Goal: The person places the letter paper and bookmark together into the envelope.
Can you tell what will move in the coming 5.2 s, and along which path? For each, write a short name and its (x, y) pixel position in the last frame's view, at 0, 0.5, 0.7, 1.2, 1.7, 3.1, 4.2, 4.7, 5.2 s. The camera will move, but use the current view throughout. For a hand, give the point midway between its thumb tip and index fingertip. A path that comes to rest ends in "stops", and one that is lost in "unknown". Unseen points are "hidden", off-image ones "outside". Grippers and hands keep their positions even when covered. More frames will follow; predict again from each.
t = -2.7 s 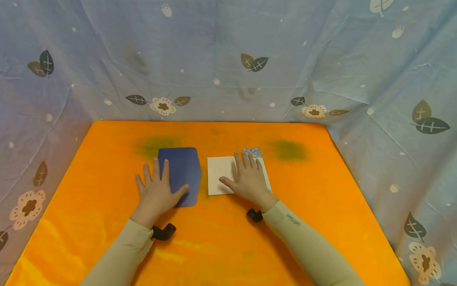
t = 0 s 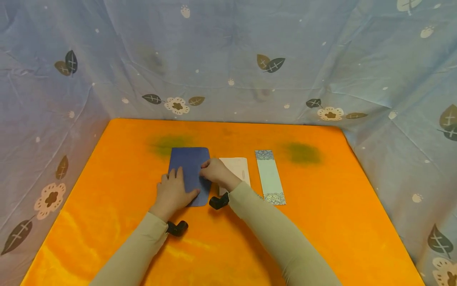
right hand: (200, 171) (198, 171) (198, 171) (197, 170) (196, 168) (240, 162) (241, 167) stops

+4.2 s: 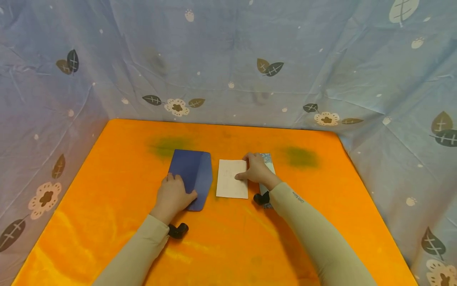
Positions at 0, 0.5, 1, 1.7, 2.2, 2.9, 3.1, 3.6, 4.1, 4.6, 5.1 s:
white folded letter paper: (232, 179) (232, 180) (232, 180) (234, 169) (222, 167) (212, 175) (211, 175) (208, 177) (208, 176) (204, 177) (203, 177)
right hand: (240, 169) (240, 169) (243, 168) (249, 157) (237, 155) (225, 160) (222, 161) (221, 160) (220, 169) (211, 171) (208, 172)

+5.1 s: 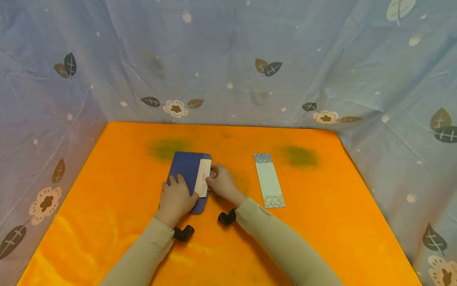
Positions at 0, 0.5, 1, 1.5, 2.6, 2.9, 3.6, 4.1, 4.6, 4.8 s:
right hand: (208, 173) (206, 173) (201, 174) (200, 176) (255, 163) (264, 164) (273, 167) (274, 170) stops

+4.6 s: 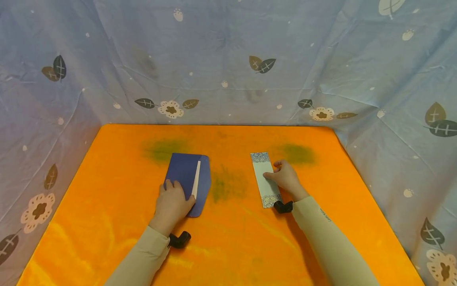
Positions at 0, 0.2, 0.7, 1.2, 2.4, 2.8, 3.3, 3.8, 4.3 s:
pale bookmark with blue patterned ends: (265, 180) (265, 180) (266, 179) (268, 179) (218, 176) (210, 181) (205, 185) (203, 186) (200, 187)
right hand: (270, 170) (271, 171) (271, 173) (275, 170) (228, 170) (220, 174) (215, 178) (213, 179) (207, 179)

